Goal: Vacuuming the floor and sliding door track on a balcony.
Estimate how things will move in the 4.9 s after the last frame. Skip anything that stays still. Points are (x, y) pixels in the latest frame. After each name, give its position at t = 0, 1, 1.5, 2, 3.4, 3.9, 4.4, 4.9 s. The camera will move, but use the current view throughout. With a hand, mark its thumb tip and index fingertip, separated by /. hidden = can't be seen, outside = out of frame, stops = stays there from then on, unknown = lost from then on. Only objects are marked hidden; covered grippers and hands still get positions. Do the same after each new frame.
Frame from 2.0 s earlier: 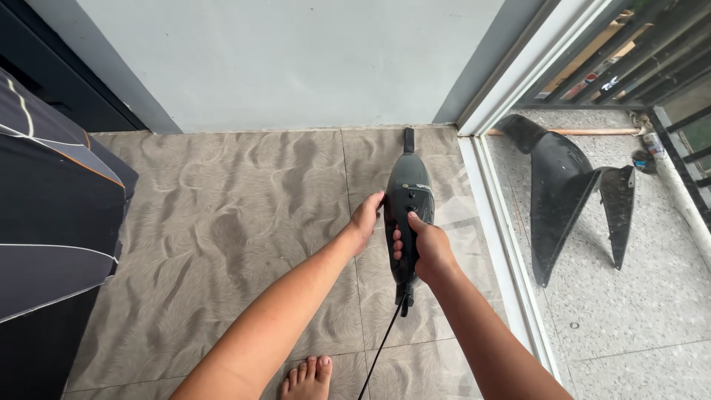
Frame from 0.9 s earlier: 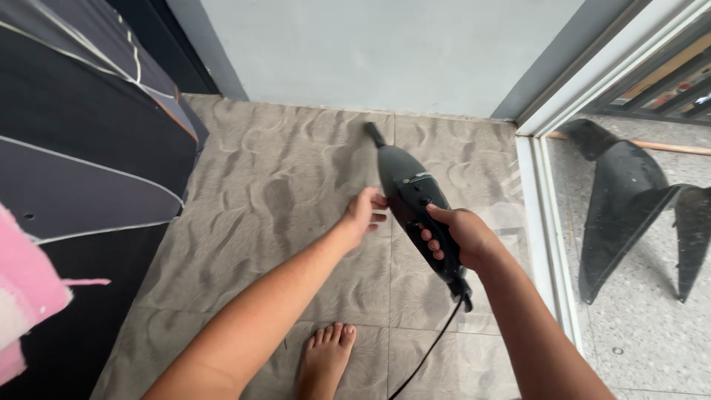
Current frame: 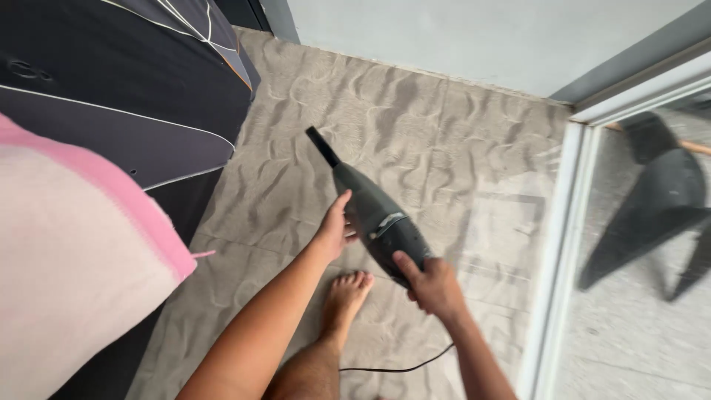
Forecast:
black handheld vacuum cleaner: (380, 222) outside hidden hidden hidden hidden hidden hidden
black power cord: (402, 370) (402, 370) outside outside hidden outside outside outside
left hand: (348, 193)/(362, 205) outside outside outside unknown

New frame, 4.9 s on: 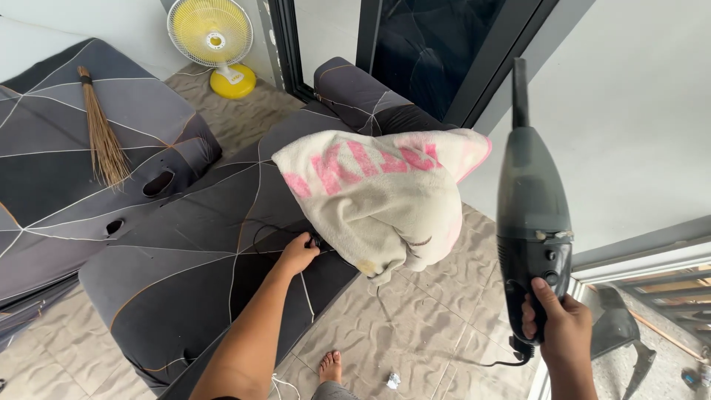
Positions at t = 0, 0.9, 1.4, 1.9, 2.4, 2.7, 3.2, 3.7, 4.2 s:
black handheld vacuum cleaner: (534, 222) (396, 219) (467, 216) (449, 229) (415, 257) (416, 271) (371, 265) (298, 309) (331, 343)
black power cord: (383, 306) hidden hidden hidden (297, 361) (326, 374) outside outside outside
right hand: (538, 281)/(531, 297) (443, 278)/(445, 290) (503, 283)/(502, 296) (489, 289)/(491, 300) (463, 315)/(465, 326) (462, 334)/(468, 348) (415, 324)/(420, 336) (373, 355)/(382, 365) (426, 396)/(431, 397)

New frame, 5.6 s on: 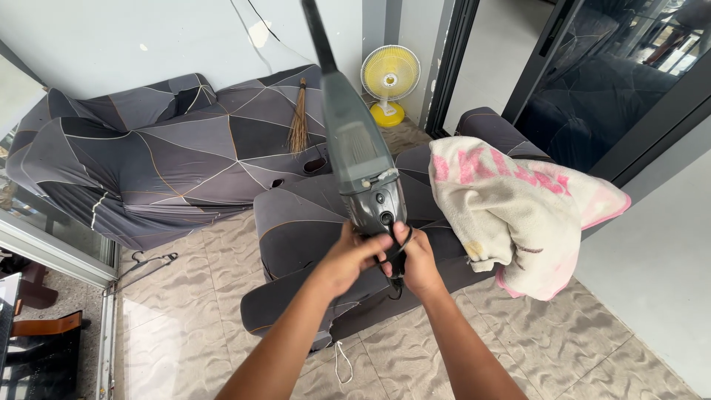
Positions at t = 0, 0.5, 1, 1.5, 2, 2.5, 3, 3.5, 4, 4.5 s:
black handheld vacuum cleaner: (361, 156) (272, 73) (132, 51) (104, 84) (559, 165) outside outside outside (597, 391) outside
black power cord: (400, 244) (418, 224) (487, 325) outside stops
left hand: (389, 237)/(370, 220) (314, 142)/(291, 108) (96, 9)/outside (87, 65)/(137, 43) (555, 260)/(540, 200) outside (640, 395)/outside (620, 374)/(599, 385) (598, 354)/(586, 363) (572, 366)/(570, 380)
right hand: (400, 224)/(385, 250) (466, 220)/(448, 212) (538, 270)/(533, 272) (562, 240)/(567, 233) (575, 280)/(531, 287) outside outside outside outside outside

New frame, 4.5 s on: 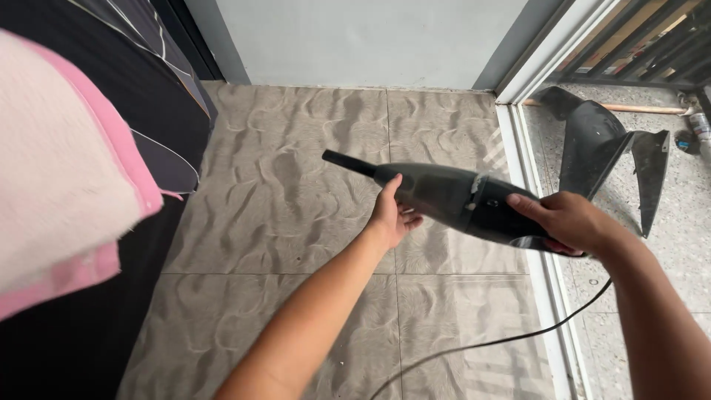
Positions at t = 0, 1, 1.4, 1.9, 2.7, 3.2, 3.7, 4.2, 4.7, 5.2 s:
black handheld vacuum cleaner: (467, 202) (422, 221) (449, 226) (430, 230) (446, 247) (457, 231) (433, 233) (400, 269) (389, 208) (352, 161)
left hand: (400, 177)/(418, 192) (365, 193)/(393, 214) (388, 200)/(414, 220) (364, 212)/(394, 231) (378, 258)/(373, 227) (393, 248)/(397, 226) (379, 249)/(386, 202) (354, 236)/(383, 210) (365, 187)/(368, 181) (326, 193)/(327, 189)
right hand: (518, 198)/(543, 238) (446, 220)/(481, 261) (472, 228)/(504, 268) (454, 222)/(482, 256) (475, 226)/(506, 237) (493, 214)/(528, 221) (461, 222)/(488, 237) (411, 302)/(412, 308) (390, 224)/(389, 230) (355, 170)/(354, 176)

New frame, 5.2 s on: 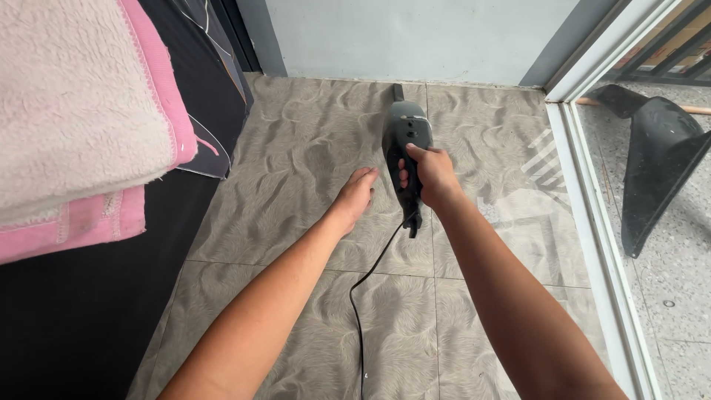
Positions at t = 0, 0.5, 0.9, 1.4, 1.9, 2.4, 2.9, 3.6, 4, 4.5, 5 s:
black handheld vacuum cleaner: (407, 136) (463, 145) (520, 136) (531, 113) (546, 114) (552, 115) (569, 118) (588, 132) (588, 134) (601, 160) (609, 164)
left hand: (375, 170)/(373, 169) (392, 169)/(392, 168) (465, 162)/(463, 159) (486, 139)/(483, 141) (537, 95)/(505, 110) (529, 79)/(520, 88) (554, 89)/(539, 94) (567, 110)/(545, 111) (568, 109)/(549, 111) (576, 136)/(555, 137) (578, 141)/(554, 142)
right hand: (409, 145)/(407, 153) (462, 150)/(460, 158) (521, 143)/(516, 152) (537, 125)/(530, 139) (555, 110)/(551, 123) (574, 109)/(566, 125) (582, 118)/(578, 134) (610, 134)/(604, 150) (605, 135)/(600, 151) (624, 162)/(619, 178) (633, 168)/(629, 188)

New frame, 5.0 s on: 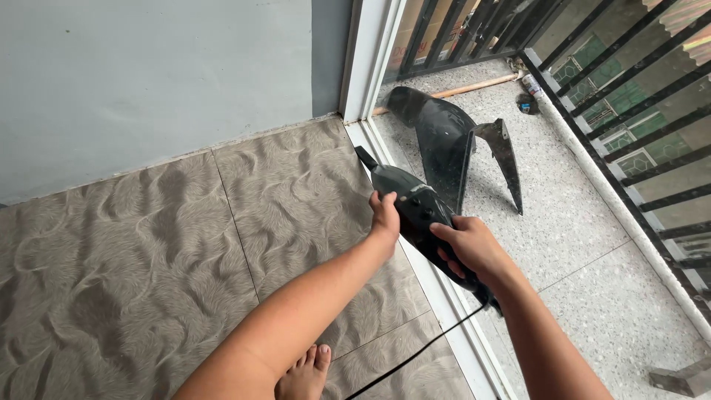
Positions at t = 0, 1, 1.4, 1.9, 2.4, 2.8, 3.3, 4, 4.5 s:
black handheld vacuum cleaner: (421, 216) (425, 233) (447, 262) (416, 289) (466, 325) (486, 308) (563, 388) outside outside
left hand: (392, 195)/(378, 193) (397, 206)/(391, 200) (425, 263)/(415, 234) (389, 286)/(374, 254) (417, 343)/(435, 280) (461, 343)/(453, 276) (467, 369)/(453, 300) outside/(537, 342) outside/(534, 369)
right hand: (434, 228)/(439, 246) (436, 248)/(440, 266) (466, 300)/(472, 320) (425, 326)/(437, 349) (483, 360)/(491, 384) (515, 325)/(519, 346) outside outside outside

